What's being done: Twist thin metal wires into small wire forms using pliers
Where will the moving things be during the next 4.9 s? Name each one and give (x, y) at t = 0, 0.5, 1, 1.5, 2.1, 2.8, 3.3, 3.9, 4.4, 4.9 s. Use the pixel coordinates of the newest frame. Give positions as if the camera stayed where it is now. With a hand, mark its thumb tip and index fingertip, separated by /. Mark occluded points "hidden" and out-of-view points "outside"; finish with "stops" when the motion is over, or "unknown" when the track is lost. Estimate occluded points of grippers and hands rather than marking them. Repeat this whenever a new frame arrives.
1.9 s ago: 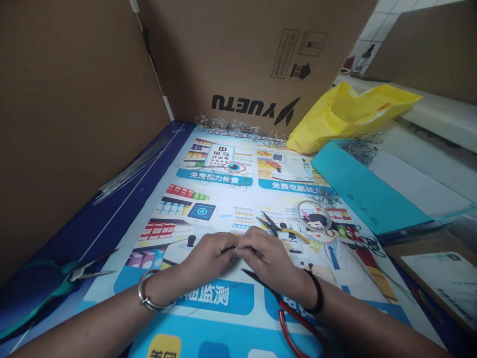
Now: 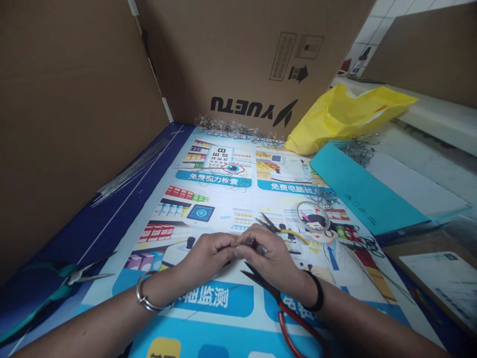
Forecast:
small bundle of thin wires: (240, 246) (241, 239) (243, 239) (242, 237) (241, 235) (239, 235) (227, 240) (229, 240) (229, 239) (232, 236)
left hand: (241, 249)/(235, 262) (235, 243)/(240, 251) (235, 243)/(244, 248) (234, 242)/(237, 251) (232, 241)/(235, 249) (229, 245)/(238, 248) (231, 243)/(227, 255) (229, 239)/(237, 242) (226, 237)/(236, 241) (227, 237)/(236, 235)
right hand: (238, 246)/(238, 247) (251, 239)/(243, 237) (258, 230)/(249, 243) (260, 228)/(253, 237) (255, 229)/(254, 239) (249, 223)/(244, 229) (228, 242)/(225, 240) (231, 238)/(230, 242) (230, 241)/(228, 244) (230, 242)/(235, 252)

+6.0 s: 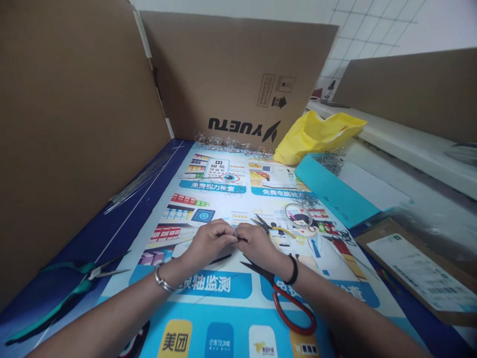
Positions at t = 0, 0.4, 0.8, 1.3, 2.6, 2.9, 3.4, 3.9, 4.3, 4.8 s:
small bundle of thin wires: (236, 235) (234, 228) (236, 228) (237, 234) (238, 243) (238, 238) (236, 231) (230, 224) (233, 229) hidden
short thin wire piece: hidden hidden hidden hidden hidden hidden hidden (254, 218) (258, 219) (255, 228)
left hand: (235, 236)/(237, 239) (230, 227)/(231, 233) (226, 232)/(232, 235) (228, 238)/(235, 244) (236, 247)/(231, 247) (235, 238)/(237, 238) (228, 227)/(226, 234) (222, 225)/(221, 229) (228, 234)/(232, 231) (249, 234)/(255, 239)
right hand: (235, 239)/(237, 247) (238, 237)/(235, 240) (244, 230)/(238, 224) (244, 231)/(239, 233) (243, 235)/(244, 244) (244, 234)/(245, 241) (247, 231)/(248, 239) (259, 216)/(259, 223) (262, 217)/(264, 226) (260, 229)/(260, 235)

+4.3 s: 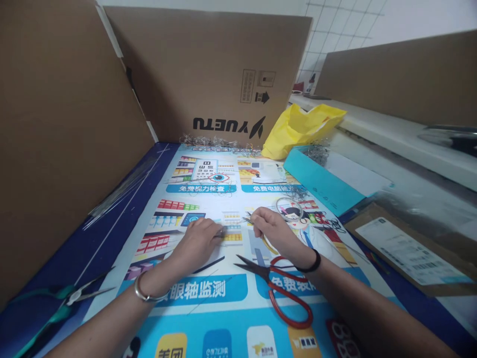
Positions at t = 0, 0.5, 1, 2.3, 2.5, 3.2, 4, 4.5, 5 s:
red-handled scissors: (271, 278) (271, 278) (271, 278) (278, 283) (309, 279) (380, 240) (373, 197) hidden hidden
short thin wire piece: (248, 220) (245, 229) (256, 220) (256, 225) (262, 226) (378, 196) (364, 170) (361, 172) hidden
left hand: (220, 238)/(224, 234) (239, 236)/(246, 240) (244, 226)/(250, 228) (257, 218)/(260, 220) (262, 220)/(263, 221) (388, 199)/(369, 210) (361, 173)/(357, 180) (358, 175)/(355, 178) (373, 172)/(366, 176)
right hand: (252, 217)/(255, 226) (251, 229)/(251, 235) (262, 219)/(261, 223) (287, 296)/(279, 275) (305, 296)/(304, 274) (370, 236)/(369, 234) (373, 182)/(362, 188) unknown

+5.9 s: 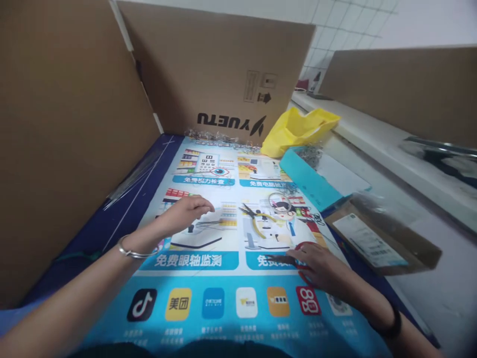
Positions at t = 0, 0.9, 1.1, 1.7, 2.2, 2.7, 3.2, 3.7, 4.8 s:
small bundle of thin wires: (201, 229) (220, 220) (216, 219) (215, 223) (216, 223) (219, 216) (217, 215) (212, 221) (218, 214)
left hand: (211, 208)/(215, 213) (216, 219)/(220, 219) (213, 220)/(213, 217) (207, 222)/(207, 225) (208, 222)/(206, 226) (213, 219)/(212, 222) (219, 218)/(219, 220) (218, 225)/(225, 221) (222, 224)/(225, 212)
right hand: (307, 269)/(289, 258) (239, 219)/(239, 224) (238, 218)/(239, 222) (238, 221)/(238, 222) (238, 221)/(238, 223) (235, 221)/(235, 225) (220, 215)/(218, 216) (217, 221)/(215, 222) (219, 217)/(219, 221)

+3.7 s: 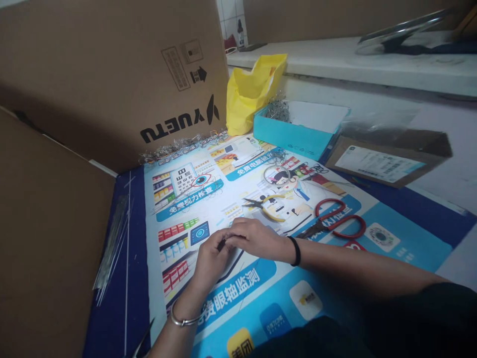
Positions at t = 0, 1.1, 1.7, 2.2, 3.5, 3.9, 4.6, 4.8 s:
small bundle of thin wires: (224, 242) (224, 232) (225, 232) (225, 238) (233, 242) (236, 246) (231, 245) (230, 244)
left hand: (232, 241)/(236, 232) (236, 241)/(231, 223) (236, 241)/(230, 223) (234, 243)/(233, 224) (239, 251)/(237, 255) (241, 254)/(238, 259) (240, 251)/(243, 252) (239, 246)/(241, 249)
right hand: (228, 240)/(226, 241) (228, 239)/(231, 240) (228, 242)/(236, 245) (229, 239)/(231, 243) (235, 238)/(230, 236) (236, 242)/(236, 238) (231, 242)/(234, 241) (232, 244)/(233, 245)

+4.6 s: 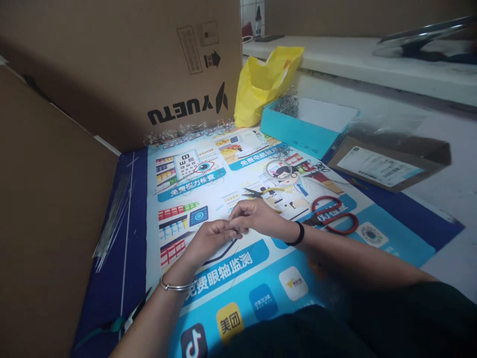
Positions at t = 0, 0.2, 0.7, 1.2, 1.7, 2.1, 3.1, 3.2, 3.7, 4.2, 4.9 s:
red-handled scissors: (319, 219) (319, 219) (319, 219) (319, 219) (320, 217) (321, 215) (283, 209) (288, 207) (318, 193) (333, 178) (341, 173)
small bundle of thin wires: (230, 227) (228, 226) (228, 229) (233, 223) (233, 216) (226, 216) (244, 210) (252, 204) (302, 182) (326, 166) (325, 160)
left hand: (237, 232)/(239, 235) (236, 228)/(238, 232) (238, 228)/(241, 232) (233, 227)/(236, 232) (232, 223)/(237, 226) (226, 221)/(231, 228) (244, 215)/(247, 225) (254, 209)/(256, 219) (308, 184)/(304, 195) (335, 168)/(321, 181) (333, 161)/(327, 170)
right hand: (230, 223)/(233, 223) (231, 225)/(231, 226) (229, 230)/(229, 231) (250, 216)/(243, 206) unknown

